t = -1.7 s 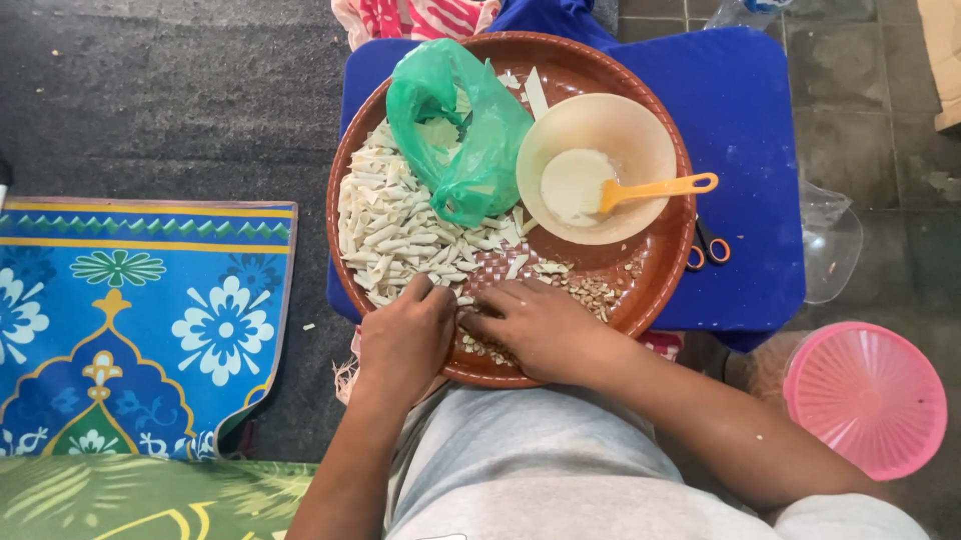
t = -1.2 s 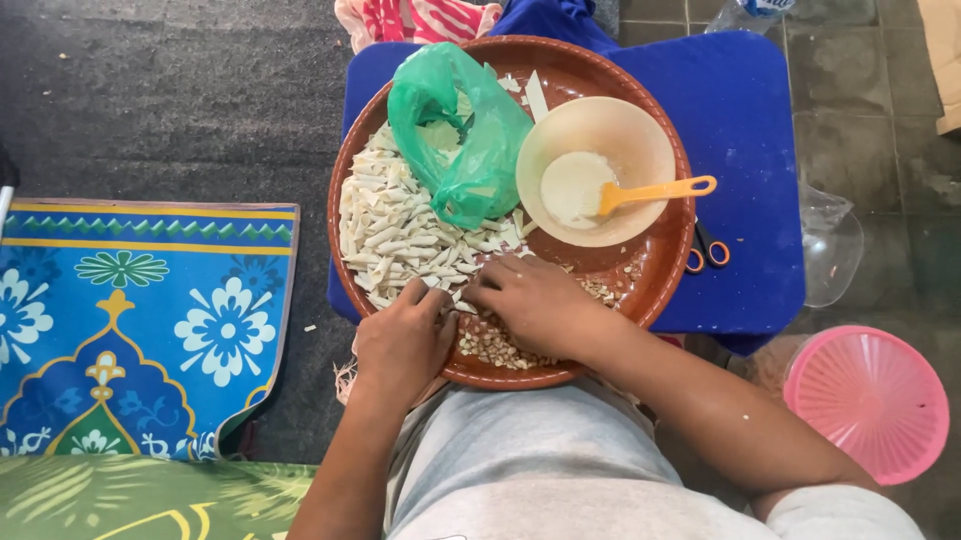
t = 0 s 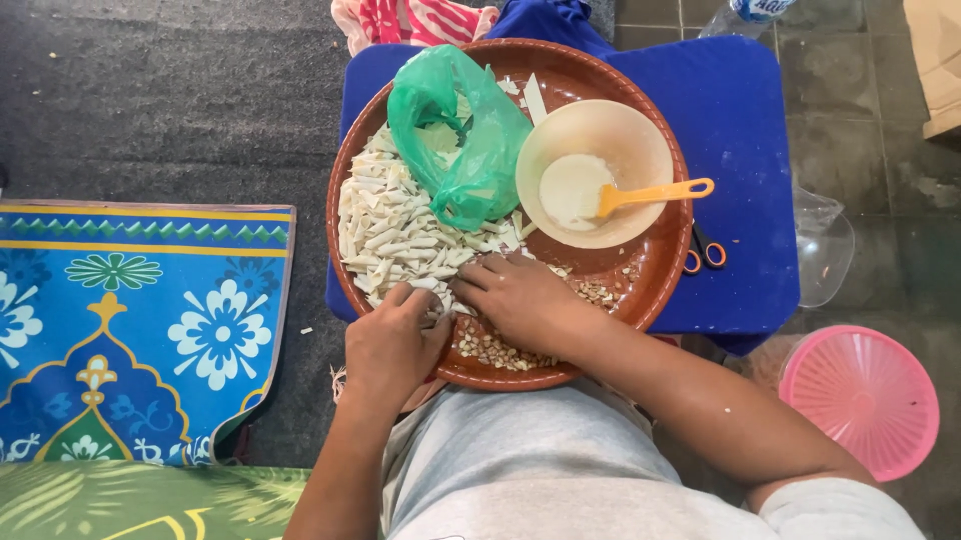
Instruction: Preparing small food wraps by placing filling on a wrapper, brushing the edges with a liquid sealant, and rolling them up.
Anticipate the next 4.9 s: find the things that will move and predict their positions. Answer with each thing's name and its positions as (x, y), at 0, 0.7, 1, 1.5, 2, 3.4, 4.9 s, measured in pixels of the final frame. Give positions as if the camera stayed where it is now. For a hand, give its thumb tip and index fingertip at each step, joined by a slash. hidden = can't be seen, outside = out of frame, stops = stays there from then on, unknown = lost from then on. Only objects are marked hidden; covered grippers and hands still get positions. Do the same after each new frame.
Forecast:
heap of chopped peanuts: (514, 343) (564, 308) (568, 308) (570, 309) (539, 334) (571, 321) (537, 343)
left hand: (447, 321)/(431, 309) (427, 336)/(421, 334) (423, 337)/(417, 337) (420, 340)/(412, 336) (466, 352)/(461, 340) (516, 372)/(525, 339) (358, 268)/(318, 237)
right hand: (486, 304)/(460, 289) (476, 337)/(456, 330) (482, 330)/(456, 323) (469, 326)/(452, 321) (575, 353)/(556, 346) (634, 276)/(612, 249) (568, 311)/(562, 293)

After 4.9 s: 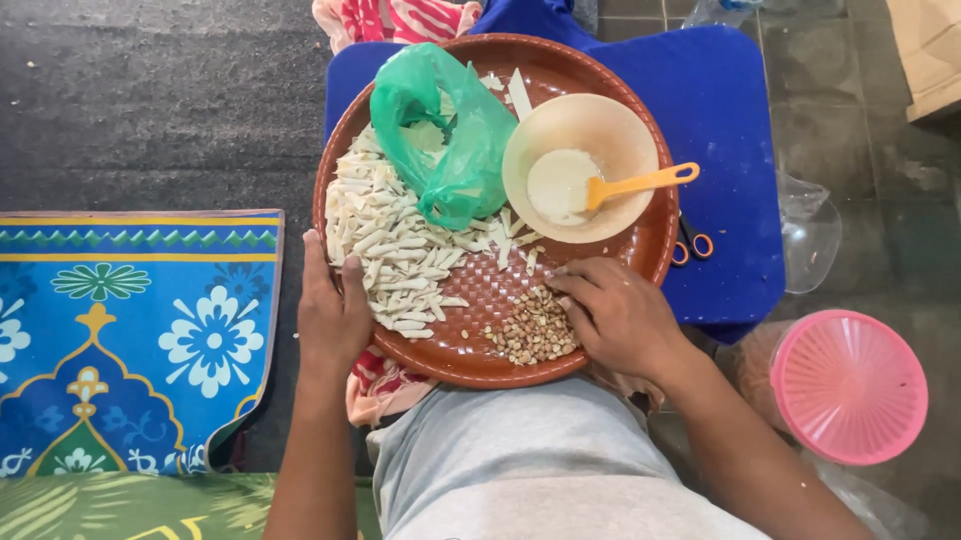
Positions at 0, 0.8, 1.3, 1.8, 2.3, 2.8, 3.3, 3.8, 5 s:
round brown tray: (495, 212) (479, 217) (488, 232) stops
green plastic bag: (441, 137) (441, 137) (458, 133) (466, 140) (470, 141) (467, 146) (464, 149) (463, 151) (448, 152)
left hand: (356, 264)/(314, 235) (332, 258)/(321, 225) (425, 155)/(440, 144) (460, 155)/(498, 129) (469, 175)/(484, 149) (463, 166)/(487, 147) (446, 159)/(463, 151) (457, 148)/(464, 145) (430, 147)/(445, 131)
right hand: (564, 302)/(558, 285) (568, 304)/(562, 287) (567, 303)/(564, 295) (561, 311)/(556, 299) (566, 310)/(561, 298) (569, 312)/(560, 297) (569, 315)/(559, 298) (564, 313)/(561, 303) (562, 321)/(558, 312)

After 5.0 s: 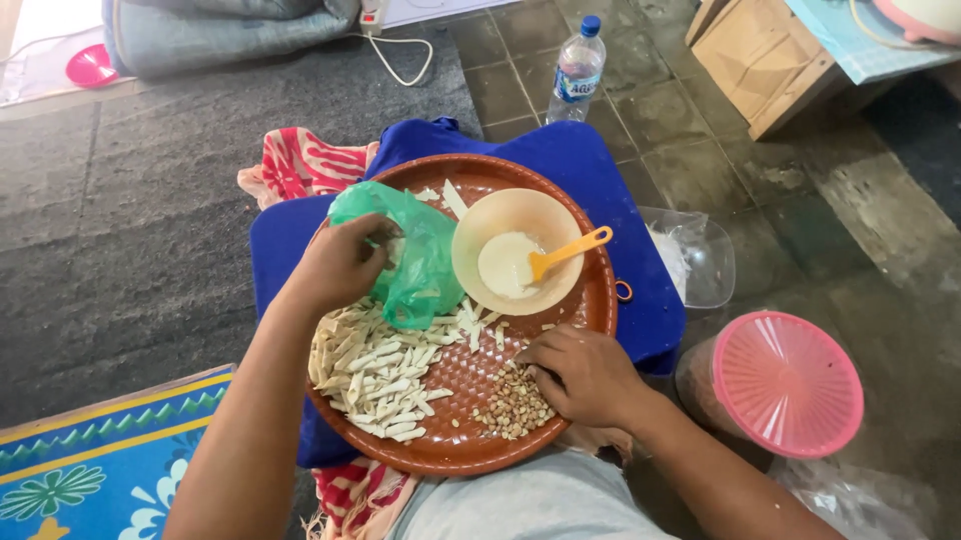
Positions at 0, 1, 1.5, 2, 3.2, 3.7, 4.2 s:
orange pastry brush: (563, 253) (563, 253) (563, 253) (558, 253) (553, 232) (553, 246) (555, 208)
small pale pastry wrapper: (393, 251) (498, 362) (509, 346) (451, 253) (474, 224) stops
green plastic bag: (399, 252) (375, 239) stops
left hand: (379, 251)/(389, 235) (487, 393)/(492, 379) (500, 365)/(495, 341) (443, 259)/(437, 253) (463, 236)/(455, 211) (457, 224)/(447, 196) (468, 230)/(451, 207)
right hand: (536, 371)/(530, 364) (533, 359)/(509, 362) (531, 355)/(527, 352) (569, 233)/(586, 213) (581, 240)/(567, 226) (579, 252)/(565, 243) (598, 195)/(572, 195)

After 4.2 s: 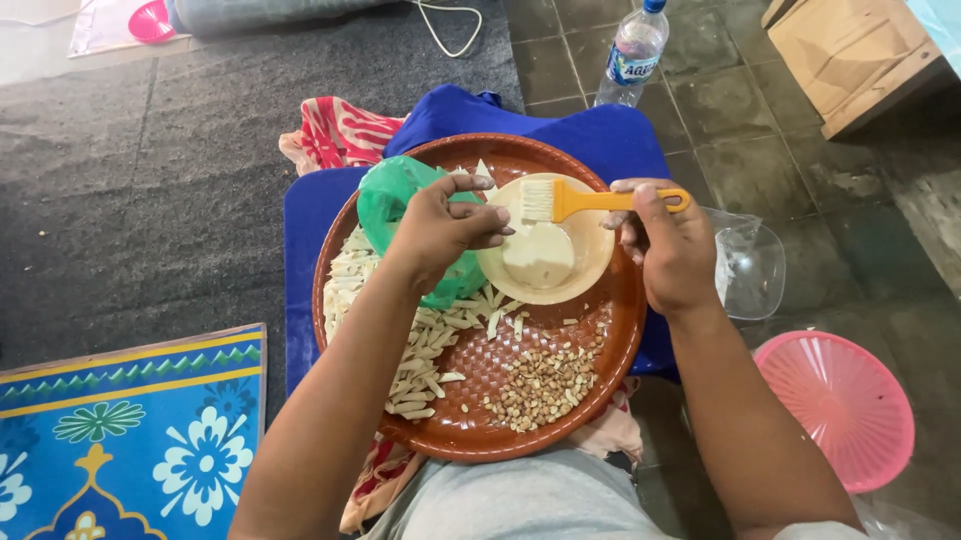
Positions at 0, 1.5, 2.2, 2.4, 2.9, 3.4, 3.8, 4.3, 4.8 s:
orange pastry brush: (601, 201) (587, 217) stops
small pale pastry wrapper: (510, 207) (495, 222) (501, 259) (509, 268) (524, 268) (531, 266) stops
left hand: (504, 216)/(488, 189) (477, 223)/(461, 203) (495, 252)/(476, 236) (507, 262)/(484, 256) (514, 267)/(492, 267) (523, 270)/(492, 262) (528, 270)/(496, 261) (528, 269)/(490, 257) (523, 268)/(485, 256)
right hand: (649, 189)/(620, 187) (548, 394)/(551, 378) (561, 324)/(562, 309) (556, 291)/(558, 275) (535, 265)/(537, 260) (540, 275)/(531, 254) (541, 281)/(533, 253) (542, 284)/(533, 262) (546, 267)/(543, 257)

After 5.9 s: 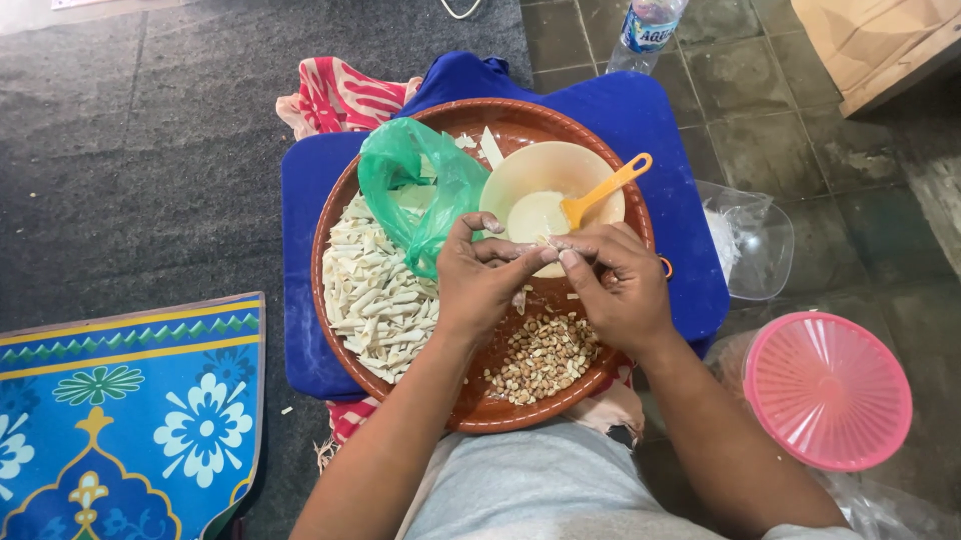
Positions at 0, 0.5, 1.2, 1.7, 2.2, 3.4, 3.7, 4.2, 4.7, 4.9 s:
small pale pastry wrapper: (547, 245) (551, 241) (553, 246) (558, 251) (559, 252) (529, 228) (532, 229) (561, 247) (556, 256) (496, 264)
left hand: (547, 250)/(496, 230) (539, 238)/(504, 221) (544, 250)/(512, 214) (548, 259)/(516, 214) (543, 254)/(511, 220) (524, 219)/(489, 208) (524, 224)/(490, 209) (549, 254)/(516, 207) (552, 266)/(520, 212) (500, 271)/(453, 221)
right hand: (563, 254)/(552, 244) (568, 253)/(552, 231) (560, 247)/(565, 237) (564, 254)/(566, 244) (566, 250)/(569, 243) (557, 262)/(539, 236) (566, 260)/(549, 243) (576, 255)/(563, 235) (600, 266)/(573, 227) (605, 280)/(579, 245)

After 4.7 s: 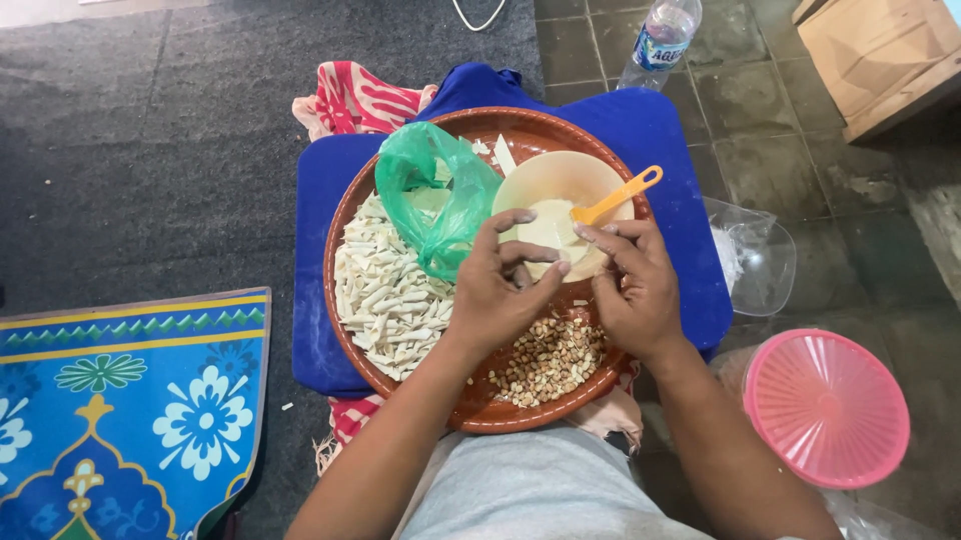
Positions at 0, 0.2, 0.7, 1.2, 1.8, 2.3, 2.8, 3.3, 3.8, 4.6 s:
small pale pastry wrapper: (563, 260) (504, 264) (495, 305) (449, 335) (365, 302) (408, 301) hidden hidden hidden hidden
left hand: (559, 268)/(529, 215) (508, 271)/(465, 221) (498, 313)/(458, 269) (443, 352)/(409, 308) (363, 306)/(323, 284) (411, 311)/(408, 297) (468, 341)/(466, 316) (460, 353)/(463, 336) (400, 289)/(404, 268) (443, 226)/(447, 227)
right hand: (605, 272)/(580, 232) (608, 285)/(585, 250) (597, 311)/(574, 283) (591, 320)/(565, 298) (588, 320)/(565, 296) (587, 319)/(565, 298) (587, 318)/(565, 298) (590, 320)/(565, 300) (558, 347)/(549, 331) (553, 349)/(544, 334)

